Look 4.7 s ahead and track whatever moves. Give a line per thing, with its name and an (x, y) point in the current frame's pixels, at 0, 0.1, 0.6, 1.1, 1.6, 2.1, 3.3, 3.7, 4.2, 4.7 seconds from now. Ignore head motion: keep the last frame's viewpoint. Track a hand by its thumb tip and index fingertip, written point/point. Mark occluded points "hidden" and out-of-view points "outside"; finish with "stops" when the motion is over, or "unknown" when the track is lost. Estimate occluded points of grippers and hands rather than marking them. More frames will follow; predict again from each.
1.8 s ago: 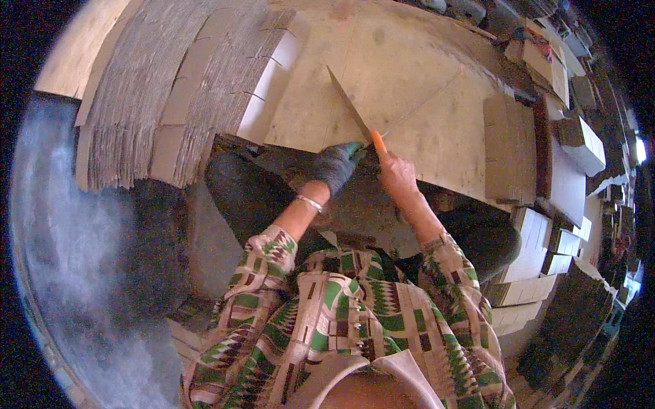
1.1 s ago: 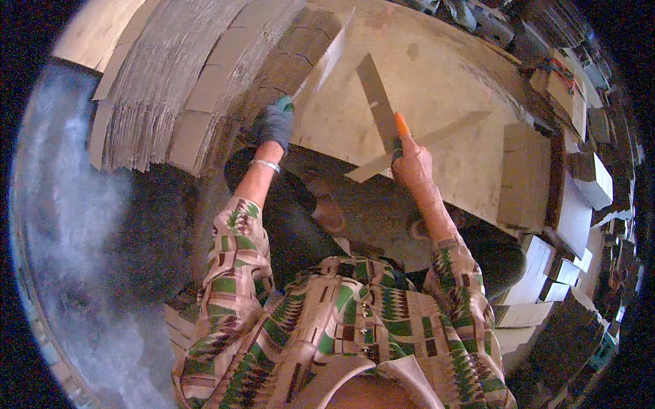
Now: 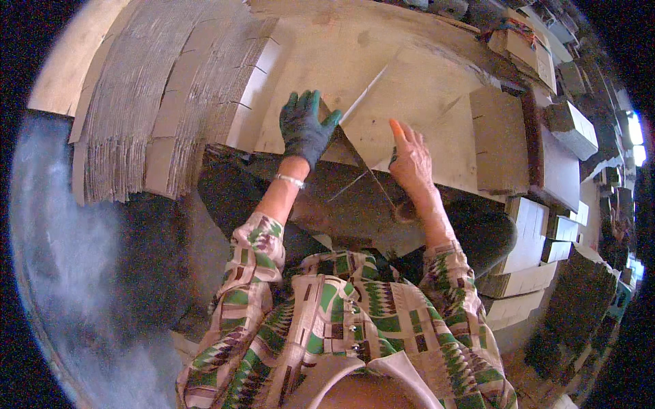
short slotted cardboard strip: (356, 155) (364, 164) (331, 167) (320, 155) (320, 155) (320, 155) (320, 155) (320, 155) (320, 155) hidden
long slotted cardboard strip: (389, 156) (391, 156) (370, 154) (382, 141) (362, 147) (366, 148) (363, 144) (362, 145) (365, 148) hidden
long slotted cardboard strip: (353, 106) (358, 103) (359, 108) (350, 111) (350, 111) (344, 106) (339, 108) (339, 108) (345, 106) (320, 62)
short slotted cardboard strip: hidden hidden (502, 141) (495, 134) (404, 97) (389, 103) (402, 111) (402, 111) (402, 111) hidden
short slotted cardboard strip: hidden hidden hidden hidden hidden (496, 137) (364, 104) (359, 109) (362, 131) hidden
left hand: (338, 113)/(320, 98) (345, 114)/(331, 103) (324, 125)/(313, 109) (388, 146)/(380, 127) (378, 139)/(372, 142) (370, 103)/(356, 88) (350, 154)/(348, 152) (352, 158)/(348, 157) (311, 111)/(282, 97) (295, 93)/(291, 89)
right hand: (396, 154)/(391, 123) (403, 157)/(396, 135) (400, 151)/(401, 123) (506, 160)/(511, 155) (413, 145)/(422, 106) (408, 154)/(406, 115) (383, 163)/(387, 125) (380, 167)/(380, 125) (427, 146)/(444, 122) (361, 143)/(359, 131)

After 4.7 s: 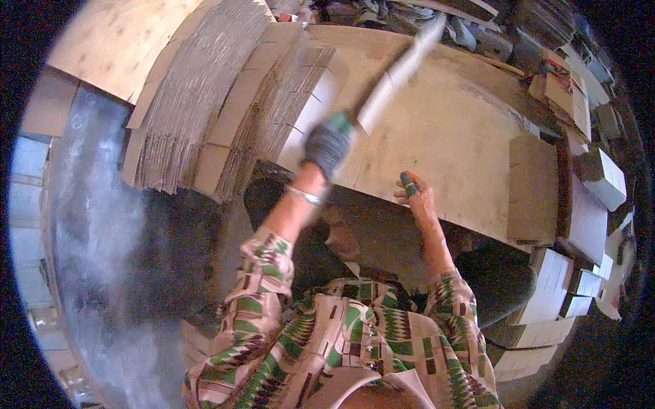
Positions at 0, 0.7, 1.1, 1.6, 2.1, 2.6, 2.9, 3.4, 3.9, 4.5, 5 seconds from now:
short slotted cardboard strip: hidden (530, 191) (530, 191) (394, 132) (390, 155) (389, 164) (388, 161) (375, 143) (378, 163) (379, 165) (400, 201)
long slotted cardboard strip: hidden (311, 123) (315, 120) (386, 153) (429, 165) (430, 167) (418, 174) (428, 176) (432, 189) (426, 183) (423, 191)
long slotted cardboard strip: hidden hidden hidden hidden hidden (311, 120) (311, 120) (325, 110) (394, 139) (398, 142) (399, 137)
left hand: (350, 128)/(346, 123) (276, 117)/(257, 97) (288, 144)/(285, 145) (357, 171)/(356, 170) (380, 193)/(382, 190) (384, 200)/(383, 199) (349, 161)/(325, 136) (304, 144)/(302, 140) (361, 174)/(361, 168) (361, 175)/(362, 170) (387, 151)/(377, 139)
right hand: (405, 182)/(403, 171) (459, 197)/(474, 177) (540, 225)/(546, 212) (421, 194)/(428, 158) (415, 204)/(414, 170) (417, 221)/(412, 183) (418, 199)/(427, 166) (406, 186)/(400, 150) (400, 199)/(391, 168) (398, 203)/(391, 168) (436, 194)/(431, 172)

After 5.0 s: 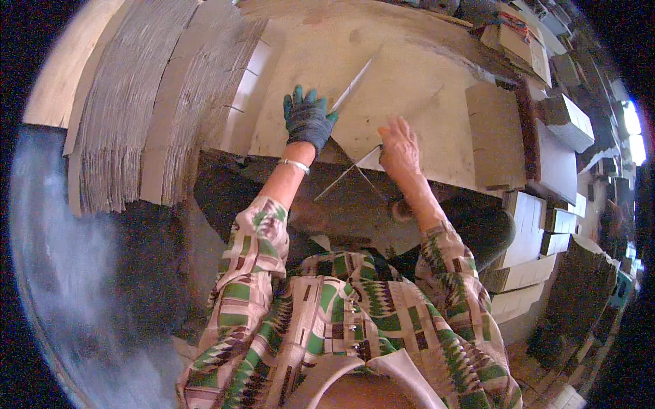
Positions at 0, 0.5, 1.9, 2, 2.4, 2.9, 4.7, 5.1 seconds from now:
short slotted cardboard strip: (353, 164) (314, 167) (301, 149) (301, 149) (301, 149) (301, 149) (301, 149) hidden
long slotted cardboard strip: (377, 149) (356, 150) (356, 150) (356, 150) (356, 150) (363, 151) (359, 153) hidden
long slotted cardboard strip: (343, 97) (351, 113) (328, 118) (326, 119) (327, 118) (334, 115) (334, 115) (377, 119)
short slotted cardboard strip: hidden (496, 136) (389, 105) (389, 106) (385, 110) (387, 111) (395, 115) hidden
short slotted cardboard strip: hidden hidden hidden hidden hidden (496, 132) (351, 126) hidden
left hand: (332, 113)/(320, 102) (320, 128)/(305, 106) (352, 104)/(345, 106) (347, 103)/(342, 105) (352, 101)/(347, 99) (376, 147)/(373, 150) (346, 164)/(344, 159) (362, 150)/(345, 129)
right hand: (391, 150)/(382, 128) (408, 146)/(416, 115) (402, 151)/(409, 111) (403, 155)/(409, 115) (401, 141)/(398, 106) (399, 141)/(400, 108) (377, 176)/(374, 139) (382, 152)/(383, 135)

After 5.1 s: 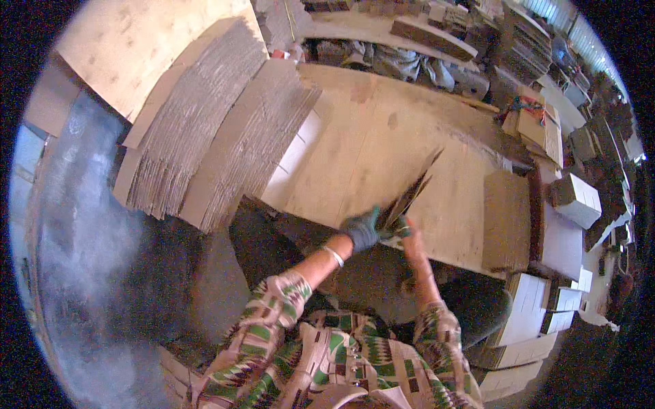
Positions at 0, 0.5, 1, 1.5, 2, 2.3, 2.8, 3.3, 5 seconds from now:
long slotted cardboard strip: (401, 204) (272, 62) hidden hidden hidden hidden hidden hidden hidden
short slotted cardboard strip: hidden (502, 223) (502, 223) (491, 211) (385, 180) (384, 181) (379, 190) (379, 191) (369, 202)
long slotted cardboard strip: hidden hidden (302, 160) (296, 157) (405, 199) (407, 198) (403, 210) (408, 208) (413, 222)
long slotted cardboard strip: hidden hidden hidden hidden hidden hidden hidden (300, 154) (383, 189)
left hand: (385, 229)/(372, 209) (245, 125)/(245, 107) (275, 178)/(258, 156) (273, 188)/(270, 184) (362, 222)/(360, 222) (368, 232)/(367, 227) (366, 232)/(366, 231) (307, 200)/(287, 173) (346, 218)/(355, 205)
right hand: (401, 234)/(404, 219) (384, 230)/(384, 224) (481, 236)/(499, 220) (497, 247)/(502, 236) (403, 233)/(408, 200) (406, 235)/(407, 201) (401, 238)/(399, 207) (403, 229)/(408, 200) (384, 238)/(379, 205)

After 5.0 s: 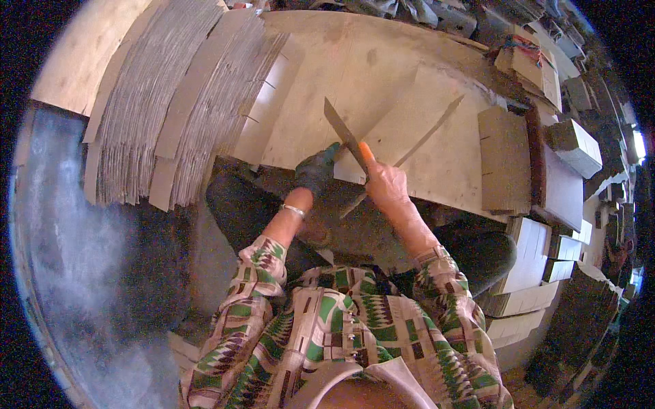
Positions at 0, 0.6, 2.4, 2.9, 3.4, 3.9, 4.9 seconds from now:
short slotted cardboard strip: (349, 141) (351, 144) (333, 166) stops
long slotted cardboard strip: (403, 160) (406, 162) (377, 153) (382, 160) (386, 163) (390, 171) (390, 171)
long slotted cardboard strip: (366, 125) (373, 126) (358, 131) (358, 131) (358, 131) (349, 137) (355, 140)
short slotted cardboard strip: hidden (500, 159) (502, 139) (434, 108) (426, 116) (414, 124) (414, 141)
left hand: (329, 161)/(337, 145) (338, 157)/(349, 143) (393, 152)/(384, 131) (396, 157)/(390, 158) (403, 154)/(397, 146) (375, 123)/(374, 125) (385, 129)/(372, 114)
right hand: (373, 179)/(363, 143) (377, 187)/(367, 147) (509, 178)/(516, 177) (438, 170)/(453, 128) (427, 167)/(440, 137) (422, 182)/(426, 142) (446, 177)/(455, 144)

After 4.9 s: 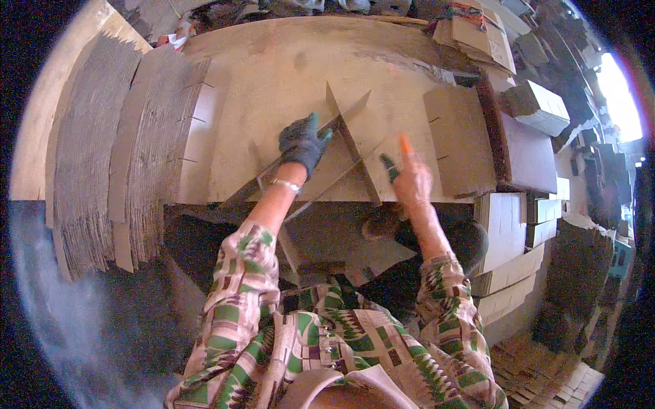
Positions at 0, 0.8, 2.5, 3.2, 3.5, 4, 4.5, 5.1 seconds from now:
long slotted cardboard strip: (343, 176) (328, 181) hidden hidden hidden hidden hidden hidden
long slotted cardboard strip: (299, 151) (300, 144) (282, 126) hidden hidden hidden hidden hidden
short slotted cardboard strip: (457, 141) (451, 102) hidden hidden hidden hidden hidden hidden
short slotted cardboard strip: hidden hidden (459, 145) (459, 145) (467, 141) (348, 116) (317, 139) (284, 147)
long slotted cardboard strip: hidden hidden hidden (203, 138) (203, 138) (226, 122) (193, 109) (312, 167)
left hand: (328, 134)/(313, 120) (324, 185)/(320, 186) (285, 156)/(282, 152) (176, 144)/(153, 133) (205, 170)/(187, 157) (218, 157)/(213, 162) (191, 152)/(189, 152) (292, 188)/(292, 180)
right hand: (401, 170)/(405, 135) (450, 159)/(461, 130) (320, 160)/(316, 157) (406, 166)/(418, 144) (480, 178)/(487, 162) (385, 170)/(386, 132) (357, 183)/(351, 147) (334, 193)/(320, 160)

